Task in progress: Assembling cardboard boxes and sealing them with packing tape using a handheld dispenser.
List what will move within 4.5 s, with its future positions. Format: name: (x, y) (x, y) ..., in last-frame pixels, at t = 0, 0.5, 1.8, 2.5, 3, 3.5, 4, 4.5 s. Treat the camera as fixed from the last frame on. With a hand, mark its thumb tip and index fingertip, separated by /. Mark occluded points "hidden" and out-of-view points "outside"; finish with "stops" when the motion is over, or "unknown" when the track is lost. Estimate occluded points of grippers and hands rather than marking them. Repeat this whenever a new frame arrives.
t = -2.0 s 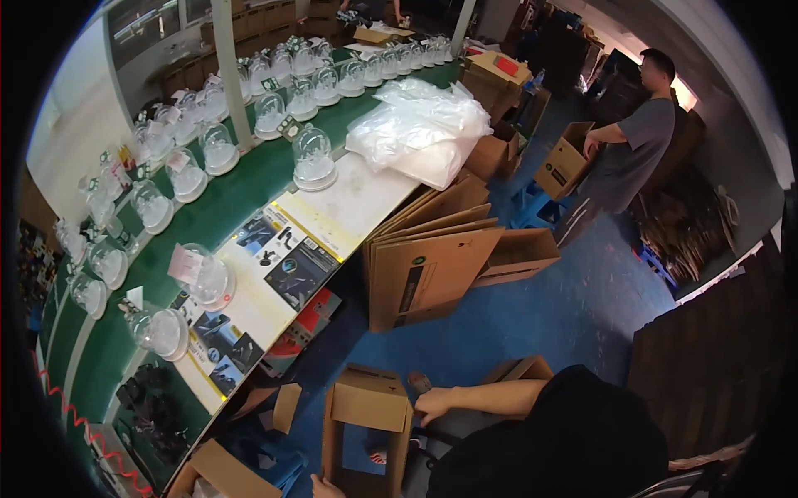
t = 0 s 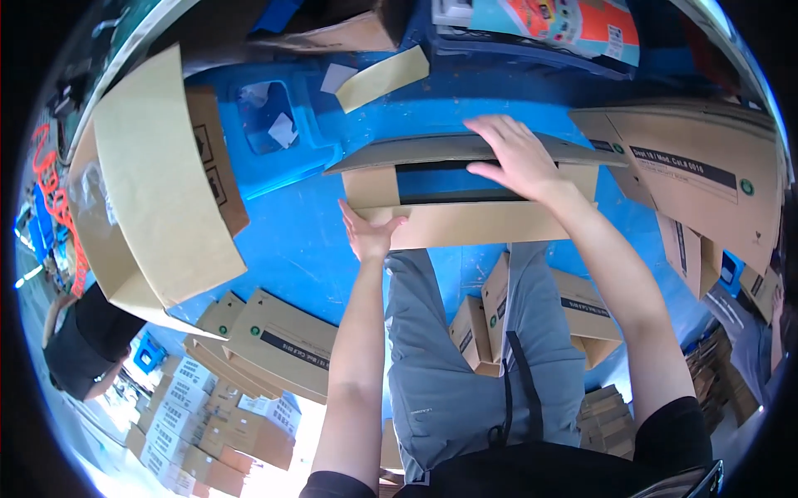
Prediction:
long brown cardboard box: (468, 193) (467, 193) (480, 195) (475, 194) (457, 194) stops
orange and blue tape dispenser: hidden hidden (202, 163) (82, 264) (514, 237) (484, 203) (485, 217) (483, 222)
left hand: (404, 220)/(333, 201) (403, 220)/(335, 201) (393, 192)/(380, 184) (393, 190)/(371, 180) (380, 201)/(362, 197) (398, 234)/(395, 228) (419, 232)/(416, 224) (415, 219)/(396, 189)
right hand: (479, 177)/(474, 145) (450, 219)/(433, 181) (194, 152)/(185, 151) (111, 304)/(93, 239) (539, 146)/(518, 177) (512, 176)/(484, 173) (510, 188)/(478, 187) (506, 198)/(480, 193)

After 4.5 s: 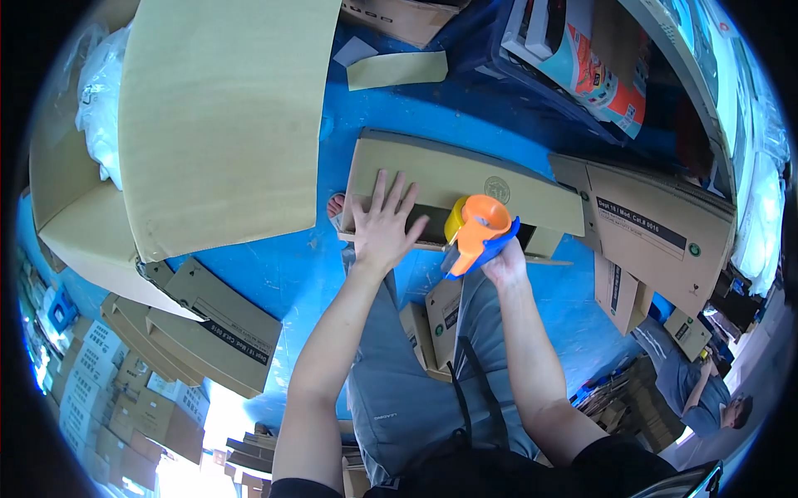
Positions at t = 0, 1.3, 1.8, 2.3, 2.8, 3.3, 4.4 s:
long brown cardboard box: (461, 199) (456, 196) (456, 196) (456, 196) (456, 196) (456, 196) (428, 199)
orange and blue tape dispenser: (480, 233) (462, 217) (463, 209) (458, 195) (448, 216) (427, 212) (357, 219)
left hand: (424, 215)/(414, 181) (446, 234)/(435, 206) (433, 215)/(428, 201) (436, 218)/(432, 201) (410, 195)/(419, 199) (349, 180)/(359, 182) (285, 186)/(278, 185)
right hand: (507, 216)/(483, 206) (495, 202)/(471, 190) (509, 200)/(514, 195) (468, 225)/(475, 192) (451, 236)/(461, 211) (429, 228)/(442, 210) (332, 224)/(368, 198)

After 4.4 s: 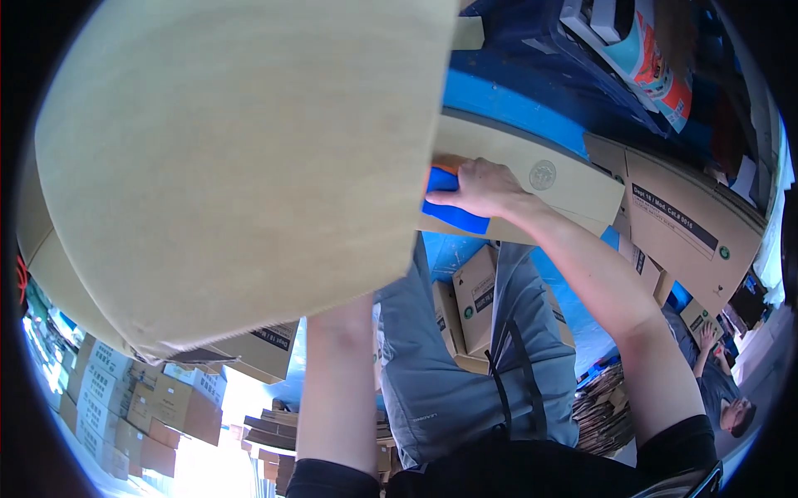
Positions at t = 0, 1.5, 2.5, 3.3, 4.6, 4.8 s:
long brown cardboard box: (517, 184) (513, 191) (623, 217) (614, 229) stops
orange and blue tape dispenser: (455, 199) (663, 263) (645, 236) (632, 296) (582, 311) (584, 304)
left hand: (369, 152)/(361, 151) (397, 143)/(386, 147) (628, 246)/(634, 237) (657, 276)/(649, 269) (669, 171)/(664, 174) (657, 155)/(653, 159)
right hand: (430, 202)/(466, 178) (662, 268)/(667, 260) (633, 231)/(632, 229) (631, 306)/(628, 302) (588, 314)/(578, 311) (588, 308)/(580, 305)

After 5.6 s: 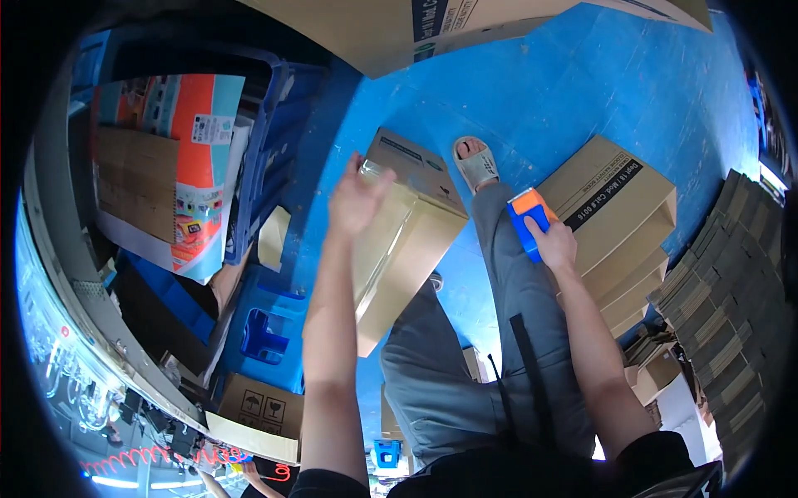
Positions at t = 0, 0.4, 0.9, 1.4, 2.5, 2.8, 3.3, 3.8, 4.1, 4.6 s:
long brown cardboard box: (401, 237) (394, 239) (376, 245) (358, 277) stops
orange and blue tape dispenser: (532, 223) (547, 226) (569, 241) (587, 292) outside (204, 487) outside outside outside (348, 488)
left hand: (387, 168)/(358, 158) (384, 160)/(369, 161) (465, 216)/(449, 201) (434, 212)/(430, 190) outside/(198, 489) outside/(206, 479) outside outside outside outside/(346, 485)
right hand: (527, 220)/(545, 229) (547, 222)/(549, 230) (572, 239)/(568, 244) (591, 302)/(586, 283) outside/(192, 486) unknown

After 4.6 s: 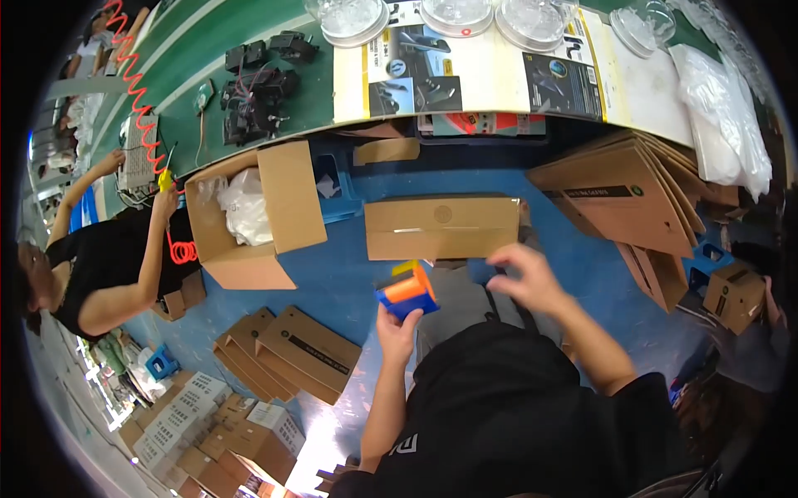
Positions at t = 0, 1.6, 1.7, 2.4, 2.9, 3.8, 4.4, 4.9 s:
long brown cardboard box: (443, 227) (443, 227) (443, 227) (443, 227) (471, 240) (483, 255) (474, 247) (473, 246)
orange and blue tape dispenser: (407, 290) (467, 356) (462, 352) (456, 334) (447, 317) (456, 323) (482, 295) (484, 263)
left hand: (420, 308)/(399, 290) (467, 333)/(465, 337) (460, 327)/(459, 331) (406, 215)/(402, 219) (407, 230)/(409, 231) (435, 272)/(433, 248) (425, 262)/(429, 230) (423, 261)/(428, 236)
right hand: (491, 288)/(493, 262) (473, 374)/(474, 357) (466, 369)/(468, 354) (454, 330)/(460, 336) (444, 312)/(451, 320) (451, 311)/(455, 313) (473, 287)/(480, 299) (437, 279)/(449, 279)

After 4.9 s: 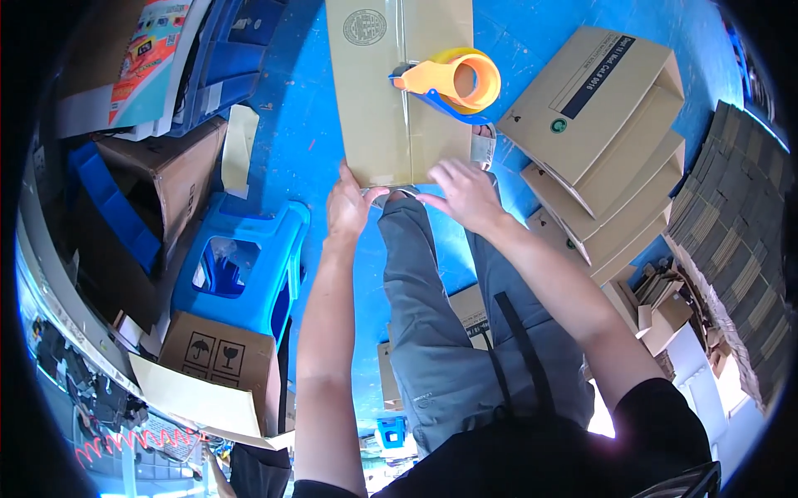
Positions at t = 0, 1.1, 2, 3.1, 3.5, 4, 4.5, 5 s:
long brown cardboard box: (403, 87) (395, 46) (503, 24) (580, 27) (620, 22) stops
orange and blue tape dispenser: (449, 85) (449, 85) (605, 184) (674, 241) (695, 227) (773, 161) hidden hidden
flattened printed cardboard box: hidden hidden hidden hidden hidden outside outside (360, 193)
left hand: (384, 188)/(346, 157) (357, 169)/(366, 167) (523, 197)/(512, 176) (621, 129)/(616, 118) unknown
right hand: (424, 191)/(437, 172) (470, 153)/(457, 164) (583, 202)/(592, 192) (657, 254)/(660, 237) (684, 241)/(678, 232) (768, 164)/(755, 154) unknown

